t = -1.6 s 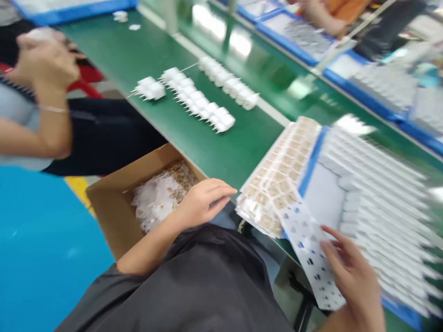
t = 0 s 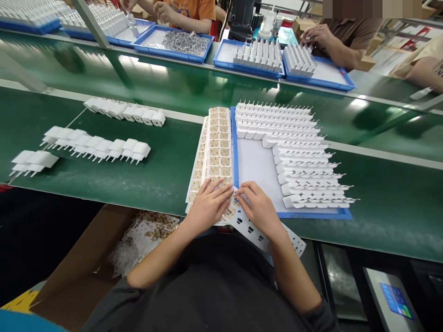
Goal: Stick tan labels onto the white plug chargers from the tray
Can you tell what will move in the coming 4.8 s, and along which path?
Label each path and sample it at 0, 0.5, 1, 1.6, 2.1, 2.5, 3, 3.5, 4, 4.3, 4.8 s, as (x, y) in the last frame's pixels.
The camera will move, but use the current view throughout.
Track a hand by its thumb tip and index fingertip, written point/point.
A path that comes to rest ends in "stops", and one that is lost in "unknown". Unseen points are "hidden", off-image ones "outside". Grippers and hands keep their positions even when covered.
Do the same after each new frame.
mostly used white label backing sheet: (255, 231) (259, 212) (268, 228) stops
white plug charger: hidden hidden hidden (268, 187) (258, 199) (256, 206) (256, 208) (256, 209) (253, 204) (261, 209) (260, 208)
tan label: hidden (271, 228) (276, 244) (277, 234) (259, 234) (269, 212) (261, 209) (259, 209) (285, 217) (267, 212) (265, 210)
left hand: (229, 199)/(235, 190) (240, 196)/(242, 179) (297, 210)/(294, 193) (270, 191)/(257, 184) (256, 211)/(256, 193) (253, 214)/(261, 198) (254, 214)/(263, 199) (252, 214)/(263, 199) (252, 211)/(259, 196) (256, 214)/(269, 199) (257, 214)/(269, 198)
right hand: (240, 195)/(236, 197) (278, 222)/(276, 224) (282, 236)/(280, 239) (283, 227)/(280, 228) (267, 223)/(265, 224) (278, 206)/(279, 202) (270, 201)/(272, 197) (266, 203)/(270, 196) (292, 212)/(306, 207) (277, 204)/(284, 193) (275, 203)/(281, 193)

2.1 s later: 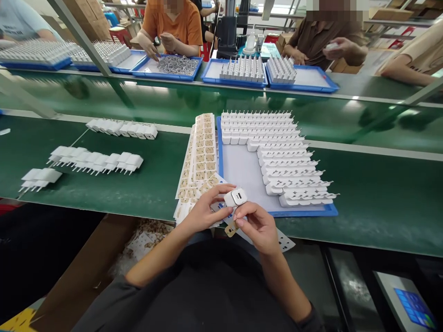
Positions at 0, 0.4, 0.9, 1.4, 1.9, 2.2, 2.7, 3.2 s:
white plug charger: (235, 197) (231, 204) (231, 205) (230, 206) (228, 202) (233, 205) stops
tan label: (231, 229) (241, 208) (234, 206) (233, 206) (250, 210) (237, 208) stops
right hand: (238, 218)/(237, 219) (249, 202)/(250, 198) (243, 198)/(244, 194) (240, 200)/(242, 193) (256, 205)/(265, 199) (245, 199)/(252, 189) (243, 198)/(250, 189) (238, 200)/(251, 188)

